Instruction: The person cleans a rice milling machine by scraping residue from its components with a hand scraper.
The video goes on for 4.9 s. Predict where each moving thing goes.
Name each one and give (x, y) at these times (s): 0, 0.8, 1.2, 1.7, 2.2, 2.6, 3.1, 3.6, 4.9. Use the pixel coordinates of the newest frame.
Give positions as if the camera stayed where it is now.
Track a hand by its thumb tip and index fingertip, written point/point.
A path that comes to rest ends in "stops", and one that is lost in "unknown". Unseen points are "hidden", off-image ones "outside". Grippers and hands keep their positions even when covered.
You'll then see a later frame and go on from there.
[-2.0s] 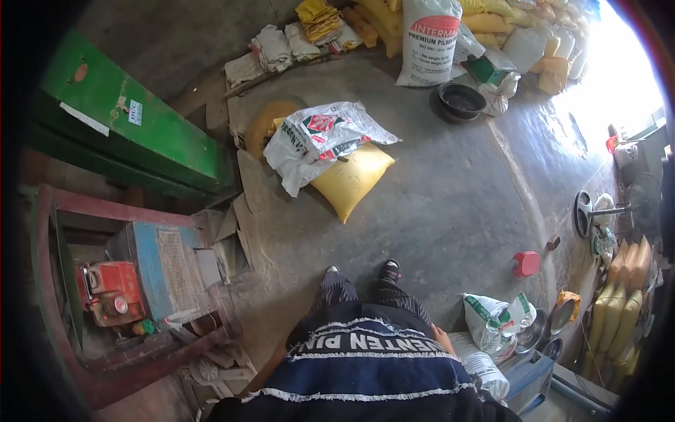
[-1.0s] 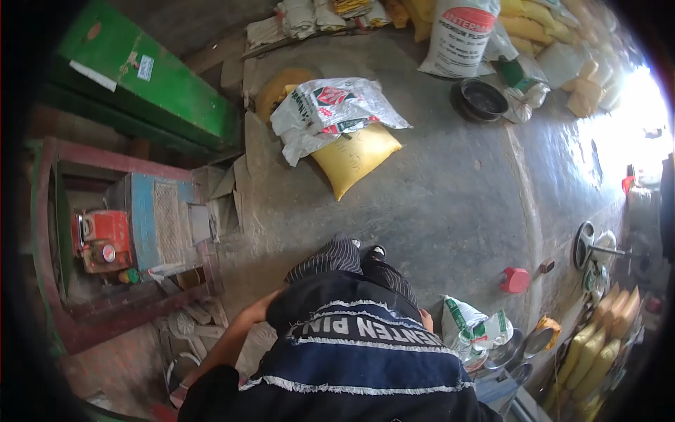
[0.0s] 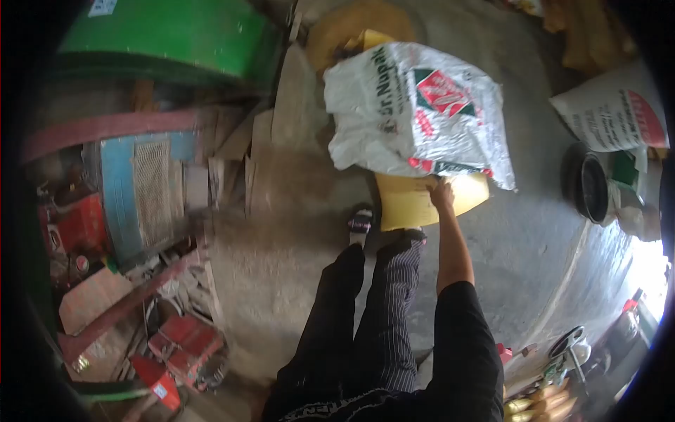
gray hand brush with dark handle: (437, 176) (451, 266) outside outside outside (172, 399) (172, 382) (184, 394) outside
left hand: (275, 374)/(277, 369) (301, 402)/(298, 389) outside outside outside (179, 414)/(176, 409) (186, 401)/(189, 398) (207, 406)/(209, 404) outside
right hand: (428, 184)/(444, 178) (480, 327)/(478, 326) outside outside outside (176, 403)/(174, 397) (168, 381)/(166, 375) (181, 392)/(179, 389) outside

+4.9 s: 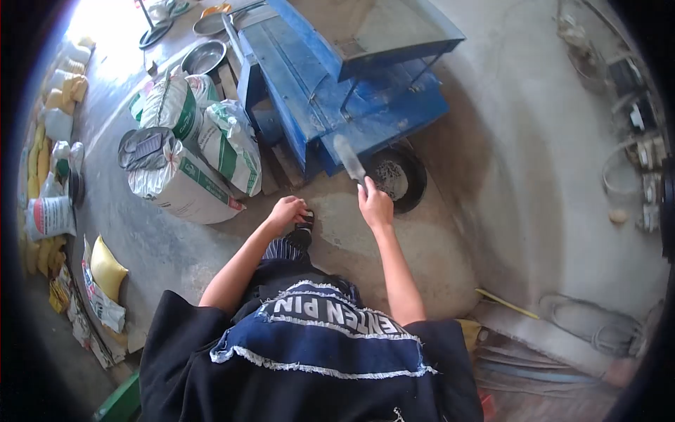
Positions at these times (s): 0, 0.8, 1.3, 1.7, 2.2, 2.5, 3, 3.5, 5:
gray hand brush with dark handle: (351, 162) (377, 154) (355, 148) (359, 148) (355, 141) (377, 134) (375, 126) (346, 136) (300, 105)
left hand: (303, 203)/(307, 209) (324, 227)/(326, 231) (336, 207)/(335, 210) (336, 205)/(335, 209) (333, 195)/(332, 201) (331, 197)/(330, 203) (325, 210)/(324, 217) (310, 220)/(314, 225) (259, 235)/(258, 244)
right hand: (363, 189)/(369, 181) (394, 169)/(392, 158) (379, 156)/(372, 145) (381, 154)/(373, 145) (380, 146)/(373, 137) (395, 141)/(390, 132) (395, 144)/(391, 135) (371, 147)/(369, 139) (313, 126)/(320, 120)

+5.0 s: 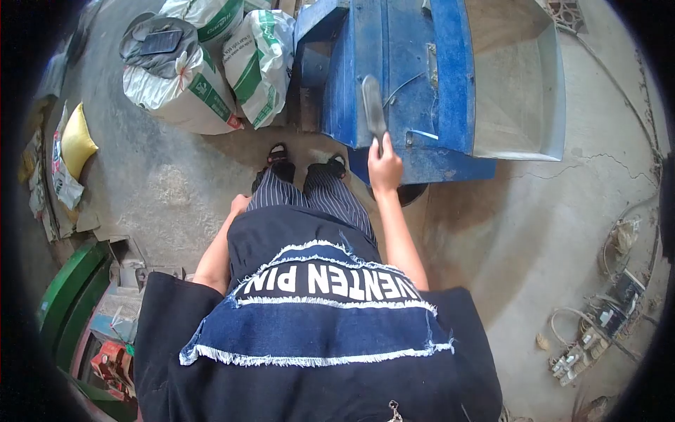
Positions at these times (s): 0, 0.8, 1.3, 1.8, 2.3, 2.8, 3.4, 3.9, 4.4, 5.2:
gray hand brush with dark handle: (374, 110) (395, 166) (416, 183) (428, 166) (437, 155) (459, 165) (471, 200) (461, 197) (498, 169) (517, 154)
left hand: (254, 196)/(247, 201) (239, 190)/(235, 189) (238, 169)/(234, 167) (417, 91)/(422, 65) (518, 115)/(517, 68) (517, 114)/(510, 64) (517, 113)/(507, 64) (512, 111)/(503, 64) (508, 106)/(504, 63) (497, 96)/(486, 56)
right hand: (376, 148)/(385, 141) (393, 194)/(402, 188) (404, 205)/(411, 203) (424, 191)/(430, 185) (437, 182)/(440, 175) (455, 191)/(459, 185) (459, 218)/(463, 214) (464, 221)/(468, 215) (494, 189)/(496, 187) (509, 169)/(512, 168)

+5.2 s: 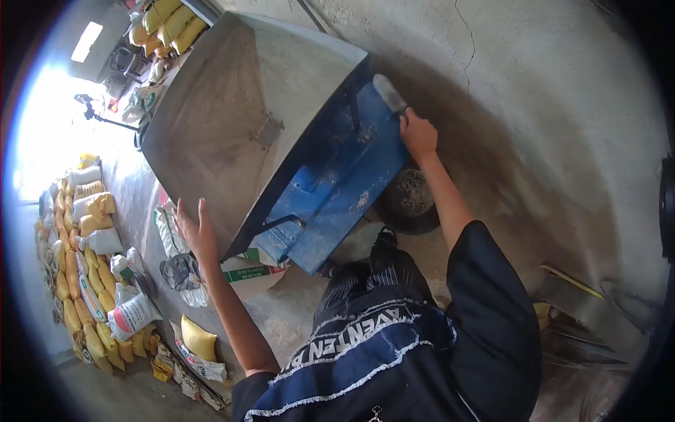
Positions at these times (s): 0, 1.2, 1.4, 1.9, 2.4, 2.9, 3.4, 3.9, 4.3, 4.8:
gray hand brush with dark handle: (391, 97) (377, 100) (371, 109) (407, 194) (285, 211) (247, 242) (260, 239) (275, 223) (305, 192) (334, 161)
left hand: (202, 201)/(179, 199) (203, 202)/(182, 203) (200, 201)/(180, 202) (194, 205)/(174, 203) (203, 230)/(183, 220) (198, 232)/(174, 220) (199, 235)/(172, 219) (214, 251)/(188, 225) (227, 244)/(212, 221) (227, 234)/(210, 218)
right hand: (405, 118)/(409, 110) (388, 119)/(391, 110) (389, 130)/(393, 120) (408, 229)/(404, 223) (309, 270)/(319, 243) (262, 284)/(262, 268) (258, 282)/(268, 262) (260, 262)/(269, 241) (293, 240)/(302, 221) (313, 209)/(321, 190)

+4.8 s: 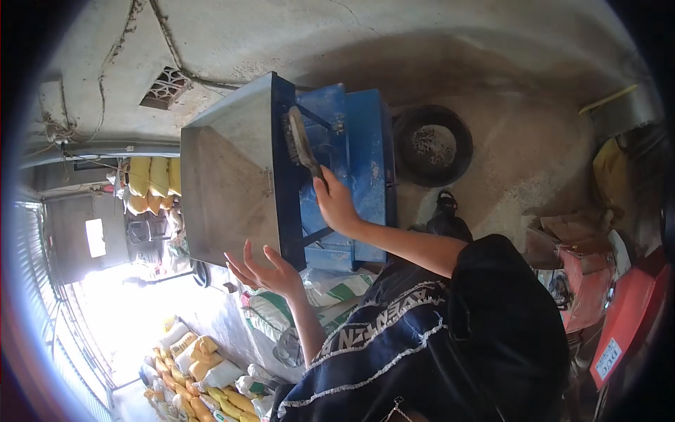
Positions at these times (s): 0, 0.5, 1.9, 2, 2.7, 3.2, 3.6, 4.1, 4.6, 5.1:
gray hand brush with dark handle: (304, 146) (306, 162) (376, 143) (379, 138) (360, 201) (379, 230) (406, 300) (517, 342) (589, 302) (612, 285)
left hand: (265, 246)/(249, 245) (264, 245)/(249, 245) (256, 248)/(249, 250) (254, 248)/(248, 250) (264, 268)/(251, 267) (331, 293)/(304, 305) (427, 351)/(416, 370) (550, 363)/(554, 375) (619, 295)/(624, 301) unknown
right hand: (316, 187)/(315, 172) (323, 191)/(321, 179) (404, 163)/(395, 150) (405, 160)/(398, 147) (386, 208)/(380, 194) (396, 220)/(385, 215) (411, 275)/(400, 282) (503, 334)/(500, 341) (574, 310)/(578, 314) (599, 291)/(604, 292)

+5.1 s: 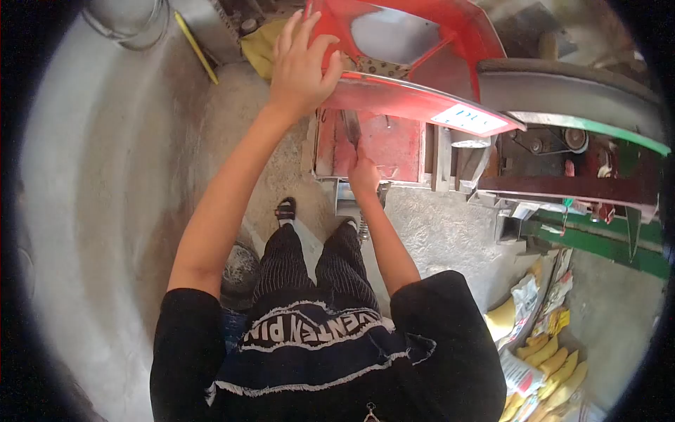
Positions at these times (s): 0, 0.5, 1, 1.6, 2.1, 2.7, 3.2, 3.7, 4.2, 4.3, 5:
gray hand brush with dark handle: (352, 129) (348, 129) (345, 120) (355, 135) (373, 139) (376, 151) (406, 142) (415, 128) (416, 129) (405, 131) (421, 148)
left hand: (338, 52)/(336, 38) (252, 199)/(238, 189) (273, 287)/(275, 294) (271, 266)/(271, 270) (255, 244)/(252, 247) (253, 241)/(248, 245) (252, 238)/(247, 239) (392, 67)/(393, 45) (404, 59)/(395, 38) unknown
right hand: (355, 158)/(361, 143) (356, 162)/(361, 148) (362, 148)/(363, 133) (363, 167)/(368, 152) (374, 172)/(381, 158) (384, 178)/(388, 161) (393, 172)/(404, 154) (401, 154)/(416, 140) (400, 156)/(416, 142) (391, 161)/(407, 147) (412, 179)/(424, 161)

